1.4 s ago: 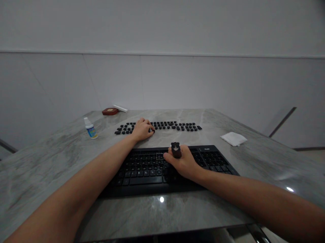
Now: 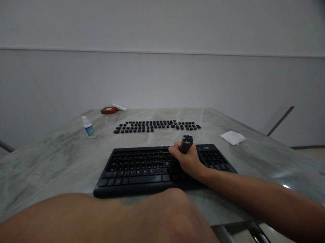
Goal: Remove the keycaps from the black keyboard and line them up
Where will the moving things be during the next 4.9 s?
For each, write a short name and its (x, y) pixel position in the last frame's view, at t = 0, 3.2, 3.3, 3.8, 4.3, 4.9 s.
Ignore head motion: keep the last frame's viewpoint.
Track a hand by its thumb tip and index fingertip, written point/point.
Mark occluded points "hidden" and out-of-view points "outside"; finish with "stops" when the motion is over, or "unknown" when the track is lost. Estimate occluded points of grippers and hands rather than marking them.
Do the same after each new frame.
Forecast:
black keyboard: (166, 169) (166, 169) (166, 169) (164, 168) (153, 168) (153, 168)
black keycap puller tool: (185, 146) (185, 148) (188, 146) (181, 143) (175, 182) (168, 187)
right hand: (171, 148)/(183, 156) (169, 150)/(183, 158) (171, 147)/(185, 155) (171, 146)/(183, 152) (166, 165)/(174, 171) (159, 170)/(161, 170)

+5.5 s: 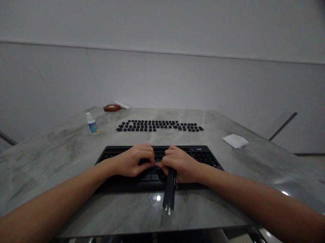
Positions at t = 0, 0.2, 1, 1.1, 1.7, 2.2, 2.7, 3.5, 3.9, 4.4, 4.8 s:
black keycap puller tool: (170, 185) (169, 186) (165, 185) (165, 186) (164, 180) (162, 175) (160, 171) (157, 174) (156, 175) (159, 162) (160, 157)
left hand: (154, 164)/(153, 169) (154, 166)/(155, 169) (154, 163)/(155, 167) (154, 163)/(155, 166) (155, 161)/(154, 165) (154, 160)/(153, 163) (154, 160)/(153, 165) (156, 165)/(159, 169) (156, 165)/(161, 170) (154, 164)/(155, 170) (155, 164)/(157, 164)

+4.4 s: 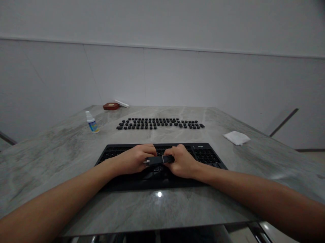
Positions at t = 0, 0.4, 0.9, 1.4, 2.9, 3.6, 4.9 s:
black keycap puller tool: (160, 160) (161, 155) (161, 156) (158, 172) (165, 162) (158, 178) (171, 147)
left hand: (156, 162)/(157, 168) (157, 162)/(159, 162) (159, 164)/(158, 162) (161, 165)/(162, 166) (156, 157)/(159, 161) (159, 164)/(159, 166) (160, 158)/(164, 156)
right hand: (166, 162)/(167, 167) (164, 162)/(170, 165) (164, 161)/(168, 166) (168, 167)/(168, 169) (170, 164)/(159, 163) (170, 169)/(165, 167) (165, 153)/(165, 157)

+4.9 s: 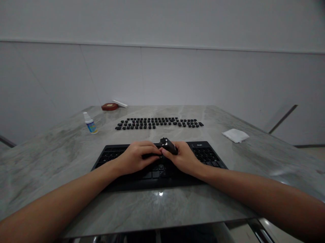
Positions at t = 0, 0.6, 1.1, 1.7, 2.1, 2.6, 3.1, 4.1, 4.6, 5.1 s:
black keycap puller tool: (170, 146) (171, 145) (171, 142) (182, 132) (181, 134) (181, 133) (181, 133) (187, 130) (183, 167) (171, 184)
black keycap: (160, 155) (159, 153) (158, 150) (158, 123) (158, 128) stops
left hand: (158, 158)/(163, 155) (157, 155)/(162, 150) (155, 152)/(157, 150) (158, 123)/(158, 122) (158, 128)/(159, 126) (158, 128)/(158, 126) (158, 128)/(158, 125) (158, 191)/(172, 161) (156, 184)/(158, 168) (158, 165)/(160, 166)
right hand: (163, 152)/(163, 157) (164, 149)/(171, 156) (163, 148)/(169, 155) (169, 138)/(169, 143) (168, 139)/(169, 144) (168, 139)/(169, 144) (169, 140)/(169, 145) (187, 138)/(191, 140) (175, 152)/(176, 155) (167, 166)/(165, 166)

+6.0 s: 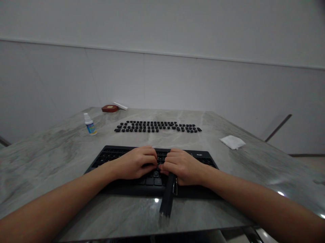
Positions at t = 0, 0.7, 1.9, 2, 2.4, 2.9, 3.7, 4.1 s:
black keycap puller tool: (168, 192) (162, 184) (157, 186) (157, 187) (160, 184) (164, 169) (167, 157) (166, 165)
right hand: (162, 172)/(165, 172) (165, 171)/(164, 172) (166, 173)/(165, 173) (165, 173)/(165, 174) (166, 174)/(165, 175) (167, 168)/(166, 171) (163, 163)/(171, 168) (170, 169)/(169, 172)

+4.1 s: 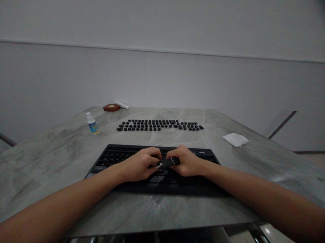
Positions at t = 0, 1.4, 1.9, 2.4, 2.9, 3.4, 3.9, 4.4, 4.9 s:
black keycap puller tool: (169, 163) (170, 172) (181, 153) (184, 152) (184, 154) (183, 152) (183, 148) (189, 145) (188, 144)
black keycap: hidden hidden (165, 156) (164, 156) (164, 156) (165, 154) (164, 138) (169, 126) (165, 128)
left hand: (161, 168)/(161, 172) (164, 168)/(167, 170) (162, 161)/(164, 153) (161, 157)/(165, 153) (161, 157)/(165, 155) (161, 155)/(165, 152) (160, 141)/(164, 137) (168, 126)/(169, 126) (164, 129)/(165, 129)
right hand: (173, 167)/(172, 170) (173, 166)/(171, 168) (168, 154)/(177, 163) (168, 153)/(175, 163) (169, 154)/(175, 164) (169, 152)/(177, 164) (170, 149)/(177, 160) (174, 145)/(179, 158) (174, 145)/(179, 157)

